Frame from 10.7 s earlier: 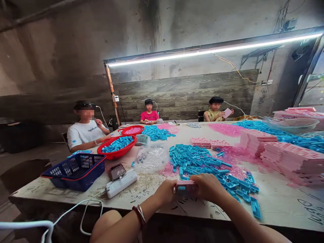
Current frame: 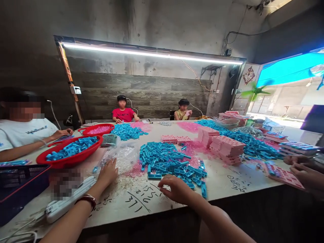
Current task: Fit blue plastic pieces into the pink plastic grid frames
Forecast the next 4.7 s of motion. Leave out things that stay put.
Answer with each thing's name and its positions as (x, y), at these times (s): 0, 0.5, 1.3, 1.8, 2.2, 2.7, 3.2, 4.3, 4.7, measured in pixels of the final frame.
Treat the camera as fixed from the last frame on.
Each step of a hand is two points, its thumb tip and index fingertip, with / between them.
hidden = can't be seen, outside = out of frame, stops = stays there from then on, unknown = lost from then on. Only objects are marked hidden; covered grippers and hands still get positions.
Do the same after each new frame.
empty pink grid frame: (169, 137) (169, 137) (168, 139) (141, 181) (142, 189) (141, 192) (145, 191) (147, 193) (146, 195)
small key switch: hidden hidden hidden hidden hidden hidden (134, 178) (136, 178) (139, 183)
left hand: (116, 168)/(115, 159) (120, 163)/(115, 164) (118, 164)/(121, 162) (110, 166)/(116, 162) (110, 165)/(116, 163) (135, 171)/(138, 169) (135, 182)/(141, 181) (140, 181)/(143, 179) (143, 185)/(146, 185)
right hand: (162, 188)/(159, 188) (172, 146)/(169, 144) (170, 137)/(168, 138) (155, 184)/(150, 186) (153, 190)/(150, 195) (144, 213)/(140, 186) (156, 212)/(146, 209) (155, 214)/(149, 181) (157, 214)/(149, 184)

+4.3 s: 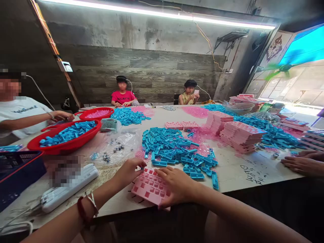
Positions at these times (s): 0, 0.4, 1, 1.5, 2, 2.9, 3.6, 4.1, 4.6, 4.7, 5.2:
small key switch: (139, 167) (143, 173) hidden hidden hidden (145, 175) (145, 175) hidden hidden hidden hidden
small key switch: hidden hidden hidden hidden hidden hidden (141, 164) (146, 172) hidden hidden hidden
left hand: (143, 171)/(146, 169) (146, 175)/(150, 175) (146, 174)/(151, 175) (147, 174)/(151, 177) (146, 175)/(149, 176) (132, 163)/(137, 164) (139, 169)/(143, 164) (145, 175)/(149, 170) stops
right hand: (161, 207)/(153, 171) (163, 207)/(153, 174) (166, 207)/(154, 175) (166, 207)/(153, 175) (167, 204)/(153, 175) (168, 206)/(154, 177) (167, 206)/(154, 176) (168, 206)/(154, 176) (153, 184)/(146, 170) (152, 181)/(144, 172) (150, 181)/(142, 175)

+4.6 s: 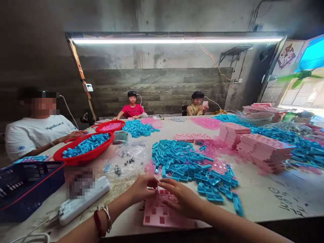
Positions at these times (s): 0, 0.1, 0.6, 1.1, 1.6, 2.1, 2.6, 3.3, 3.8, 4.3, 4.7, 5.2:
right hand: (165, 201)/(158, 184) (164, 197)/(156, 186) (162, 197)/(154, 190) (164, 197)/(156, 188) (164, 198)/(156, 187) (165, 198)/(155, 188) (165, 195)/(155, 188) (164, 195)/(155, 190) (164, 197)/(153, 192) (162, 194)/(150, 192) (160, 191)/(154, 195) (160, 191)/(155, 192)

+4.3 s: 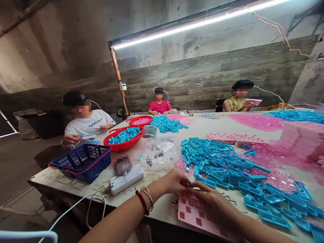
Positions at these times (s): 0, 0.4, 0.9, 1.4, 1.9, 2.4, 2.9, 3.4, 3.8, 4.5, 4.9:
empty pink grid frame: (200, 213) (206, 214) (203, 214) (204, 217) (205, 218) (204, 219) (204, 218) (202, 214) (208, 221) (209, 233) (202, 223)
left hand: (189, 191)/(193, 191) (191, 192)/(197, 188) (193, 191)/(199, 186) (193, 192)/(193, 190) (195, 191)/(198, 194) (194, 191)/(195, 196) (195, 190)/(194, 196) (191, 193)/(191, 193) (191, 198)/(195, 195) (207, 190)/(204, 191) (182, 172)/(180, 177)
right hand: (198, 196)/(185, 191) (196, 193)/(189, 195) (196, 192)/(190, 192) (195, 191)/(191, 192) (194, 192)/(193, 197) (196, 192)/(194, 197) (196, 192)/(194, 197) (201, 192)/(198, 193) (196, 194)/(205, 202) (200, 204)/(205, 209) (199, 201)/(194, 196)

